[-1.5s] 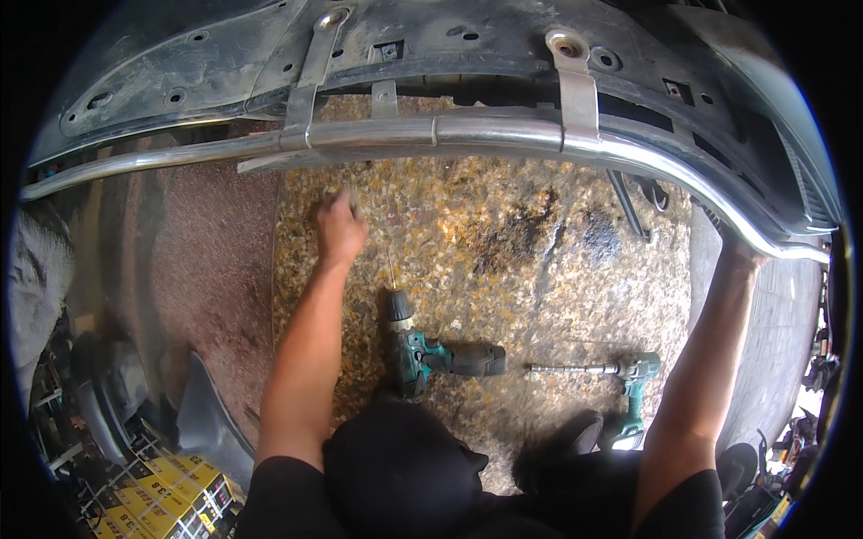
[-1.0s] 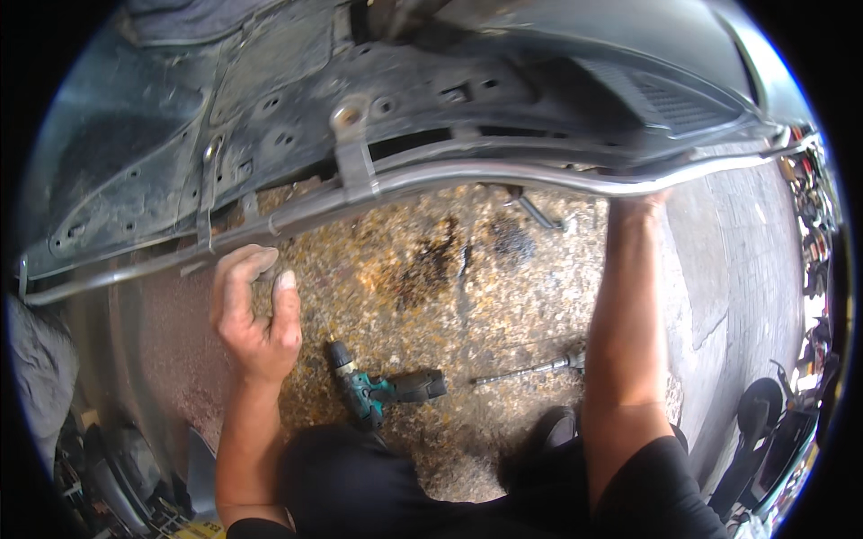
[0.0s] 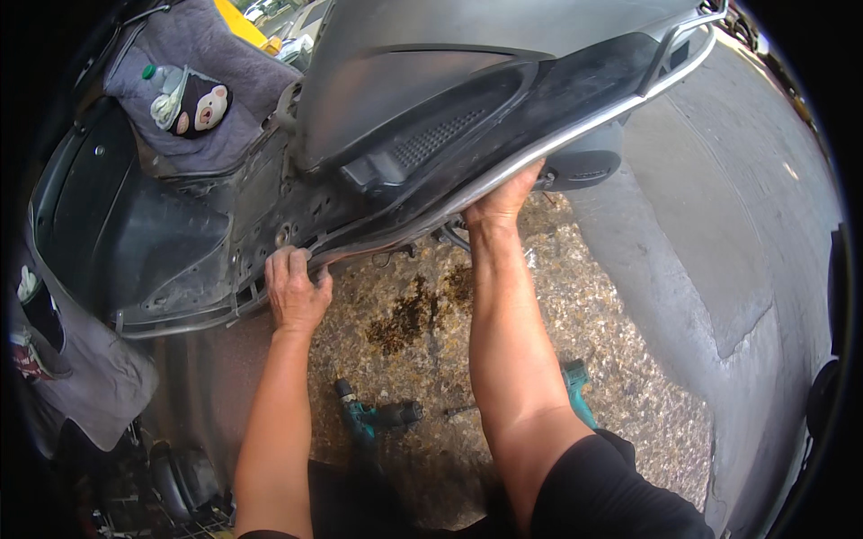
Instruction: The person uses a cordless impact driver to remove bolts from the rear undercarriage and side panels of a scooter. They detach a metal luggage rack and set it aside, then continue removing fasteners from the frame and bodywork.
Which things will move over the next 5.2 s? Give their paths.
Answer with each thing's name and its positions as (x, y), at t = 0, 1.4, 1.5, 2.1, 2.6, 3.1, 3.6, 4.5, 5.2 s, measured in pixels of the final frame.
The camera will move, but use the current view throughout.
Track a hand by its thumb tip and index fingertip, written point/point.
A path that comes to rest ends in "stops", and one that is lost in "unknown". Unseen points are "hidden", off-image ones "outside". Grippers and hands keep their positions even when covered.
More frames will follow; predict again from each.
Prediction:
long black plastic side panel: (465, 159) (459, 171) (463, 169) (475, 152) (480, 154) (485, 155) (479, 149) (480, 143) (492, 141)
left hand: (320, 269)/(304, 254) (305, 287)/(285, 285) (304, 286)/(282, 288) (296, 292)/(276, 289) (297, 289)/(275, 291) (295, 286)/(275, 285) (375, 262)/(358, 244) (367, 258)/(353, 246) (365, 250)/(351, 247)
right hand: (559, 142)/(509, 114) (546, 131)/(498, 102) (555, 133)/(510, 101) (537, 139)/(486, 117) (544, 139)/(492, 115) (537, 138)/(497, 126) (555, 138)/(505, 118) (558, 139)/(500, 118) (643, 105)/(624, 93)

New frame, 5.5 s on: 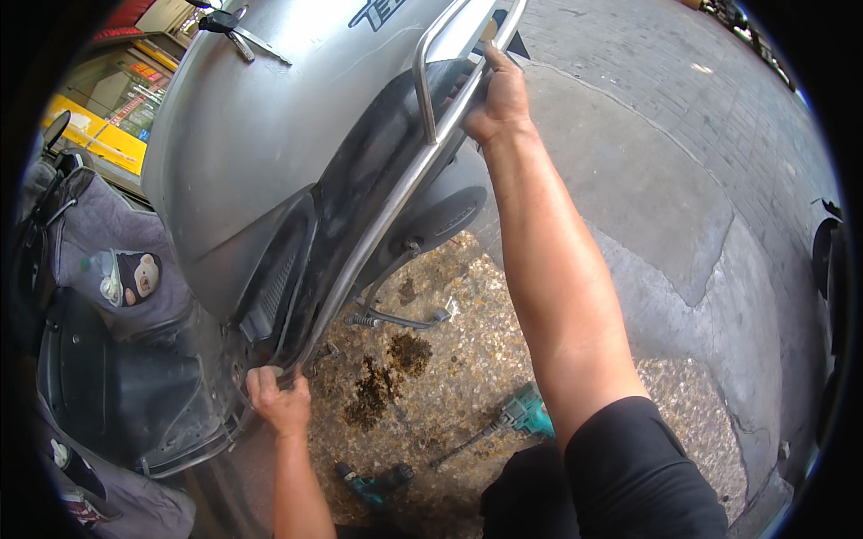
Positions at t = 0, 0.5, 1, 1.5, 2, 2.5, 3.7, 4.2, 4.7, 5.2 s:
long black plastic side panel: (340, 243) (345, 239) (355, 231) (369, 253) (346, 305) (346, 305) (333, 219) (332, 219) (332, 225) (328, 229)
left hand: (294, 372)/(280, 374) (297, 374)/(282, 375) (302, 375)/(286, 375) (306, 373)/(291, 371) (282, 391)/(264, 387) (284, 385)/(269, 377) (267, 375)/(276, 373) (265, 378)/(269, 376) (261, 379)/(268, 374) (268, 373)/(267, 373)
right hand: (488, 44)/(462, 54) (463, 54)/(455, 58) (469, 72)/(458, 75) (481, 56)/(463, 59) (450, 153)/(432, 168) (398, 197)/(383, 213) (467, 74)/(447, 83) (444, 75)/(443, 79) (446, 79)/(438, 83) (423, 126)/(415, 122)

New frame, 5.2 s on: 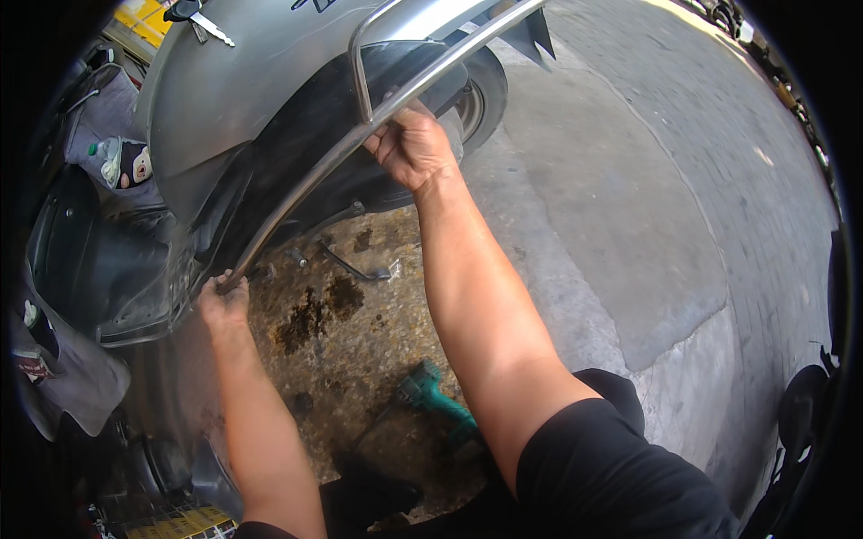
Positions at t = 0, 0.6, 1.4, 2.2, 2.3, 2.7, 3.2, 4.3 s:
long black plastic side panel: (276, 172) (275, 181) (286, 202) (283, 200) (279, 200) (278, 198) (271, 191) (268, 188)
right hand: (388, 98)/(382, 92) (370, 120)/(370, 120) (297, 208)/(295, 189) (311, 197)/(310, 177) (321, 185)/(321, 164) (342, 159)/(335, 148) (371, 125)/(366, 117) (434, 28)/(432, 28)

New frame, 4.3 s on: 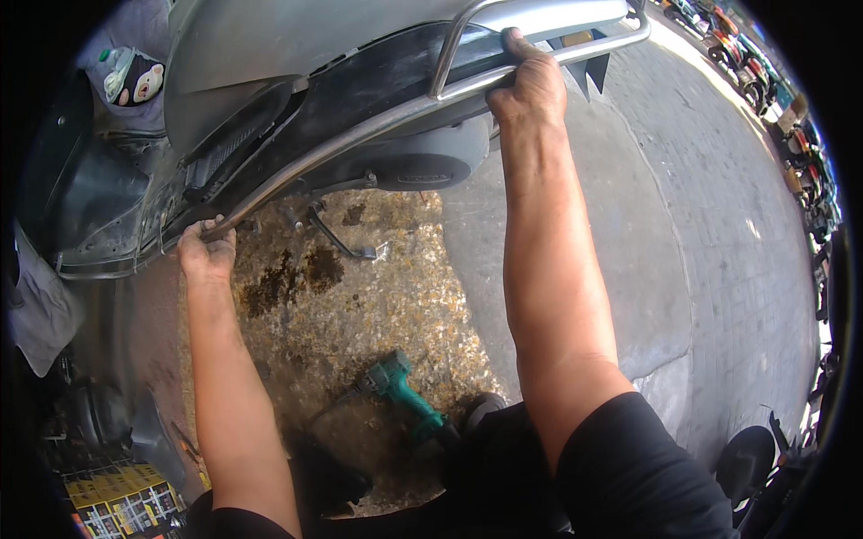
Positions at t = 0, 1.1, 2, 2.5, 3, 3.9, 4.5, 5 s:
long black plastic side panel: (290, 135) (296, 162) (307, 155) (302, 138) (300, 125) (325, 109) (347, 105) (358, 167)
left hand: (201, 225)/(201, 223) (243, 221)/(259, 207) (239, 224)/(254, 198) (242, 198)/(249, 167) (273, 144)/(294, 109) (302, 153)/(316, 153) (332, 111)/(300, 102) (310, 213)/(292, 199)
right hand: (517, 30)/(512, 28) (587, 32)/(568, 28) (555, 37)/(549, 31) (527, 36)/(514, 33) (516, 43)/(500, 44) (504, 59)/(490, 61) (410, 112)/(406, 96) (460, 144)/(453, 123)

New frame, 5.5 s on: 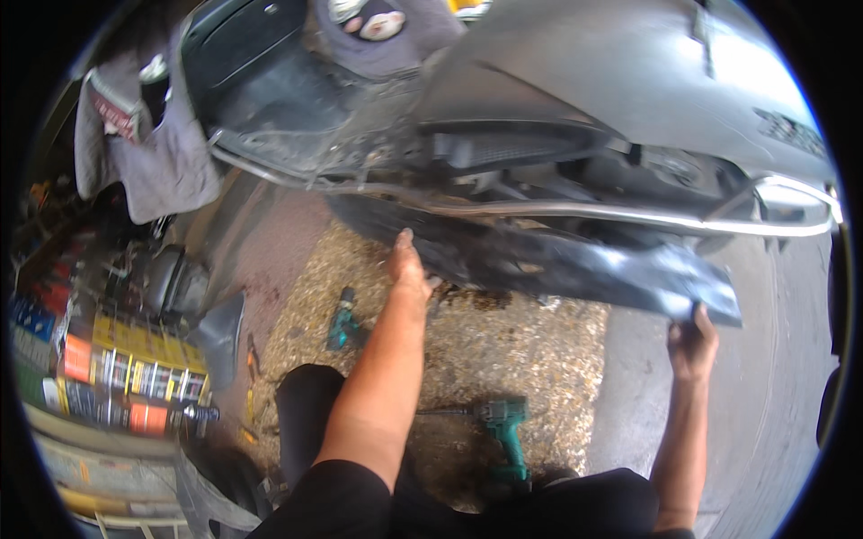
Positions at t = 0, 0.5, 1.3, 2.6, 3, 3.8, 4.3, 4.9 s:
long black plastic side panel: (519, 259) (384, 323) (215, 325) hidden hidden hidden hidden hidden
teal impact driver with long socket extension: (504, 415) (504, 415) (504, 415) (504, 415) (504, 415) (504, 415) (507, 412) (512, 367)
left hand: (407, 225)/(417, 240) (267, 282)/(295, 276) (185, 369)/(183, 365) unknown
right hand: (700, 308)/(695, 300) (644, 336)/(636, 290) (273, 242)/(275, 227) (425, 351)/(436, 345) (461, 331)/(468, 331) (539, 328)/(538, 329) (509, 445)/(512, 442) (495, 396)/(502, 388)

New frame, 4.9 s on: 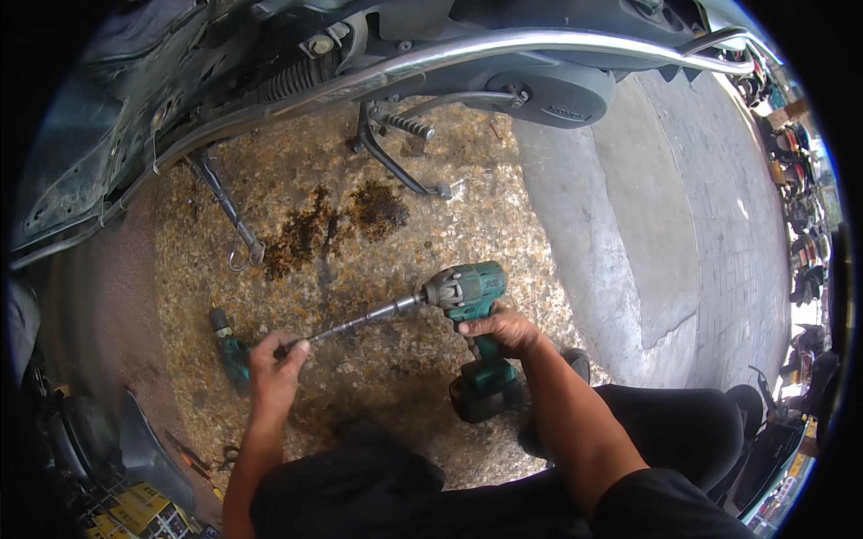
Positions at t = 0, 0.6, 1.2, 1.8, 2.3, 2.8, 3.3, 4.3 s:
teal impact driver with long socket extension: (469, 290) (604, 264) (610, 251) (585, 230) (490, 249) (442, 262) (446, 266) (633, 270)
left hand: (305, 343)/(303, 348) (508, 46)/(510, 48) (434, 51)/(400, 8) (432, 58)/outside (408, 0)/(420, 3) (406, 4)/(423, 3) (415, 3)/(417, 3) (516, 59)/(513, 70)
right hand: (461, 329)/(458, 315) (573, 281)/(546, 283) (562, 274)/(535, 264) (499, 237)/(503, 216) (410, 274)/(421, 235) (387, 267)/(395, 228) (392, 282)/(413, 231) (584, 300)/(569, 257)

